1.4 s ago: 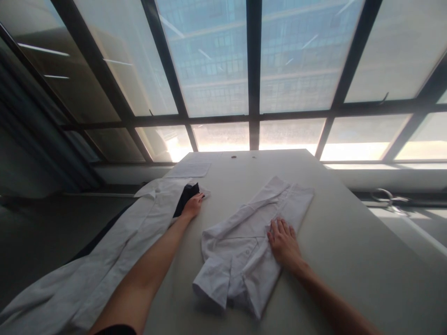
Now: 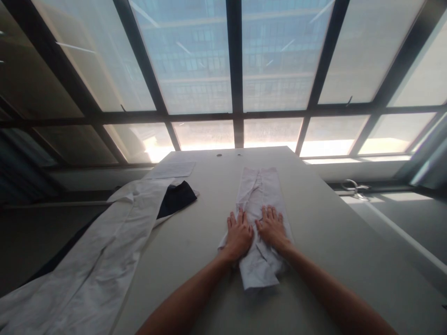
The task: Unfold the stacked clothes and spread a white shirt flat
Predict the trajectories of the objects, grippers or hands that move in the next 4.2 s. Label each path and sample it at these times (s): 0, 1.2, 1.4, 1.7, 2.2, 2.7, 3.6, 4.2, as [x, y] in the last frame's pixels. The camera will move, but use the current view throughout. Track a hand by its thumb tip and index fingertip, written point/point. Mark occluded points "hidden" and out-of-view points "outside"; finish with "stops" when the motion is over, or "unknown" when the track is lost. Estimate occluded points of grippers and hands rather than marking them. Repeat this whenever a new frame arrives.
white shirt: [258, 223] [250, 223] [251, 222] [252, 221] [248, 219] [248, 220] [252, 218] [261, 219]
left hand: [251, 227]/[248, 213] [223, 214]/[230, 207] unknown

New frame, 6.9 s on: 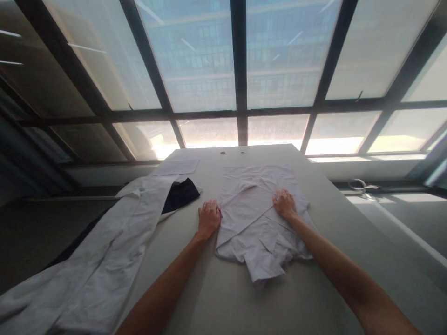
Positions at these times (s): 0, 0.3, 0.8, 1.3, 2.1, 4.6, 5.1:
left hand: [217, 209]/[218, 201] [230, 218]/[234, 210] [221, 210]/[217, 197] [150, 201]/[155, 197] [142, 214]/[146, 204] [235, 221]/[237, 211] [251, 287]/[262, 253]
right hand: [275, 197]/[276, 190] [272, 194]/[273, 188] [214, 227]/[207, 221] [266, 211]/[267, 203] [265, 214]/[265, 206] [332, 211]/[328, 203] [283, 250]/[279, 235]

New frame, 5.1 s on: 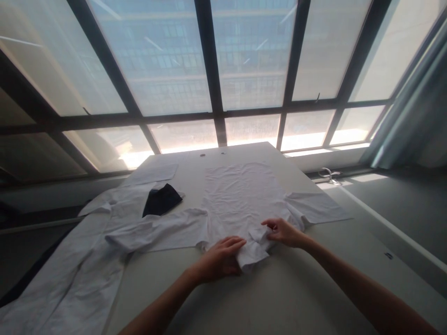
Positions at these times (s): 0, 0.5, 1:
left hand: [240, 275]/[248, 243] [244, 267]/[250, 256] [240, 243]/[240, 249]
right hand: [266, 236]/[262, 224] [279, 259]/[273, 254] [273, 255]/[265, 258]

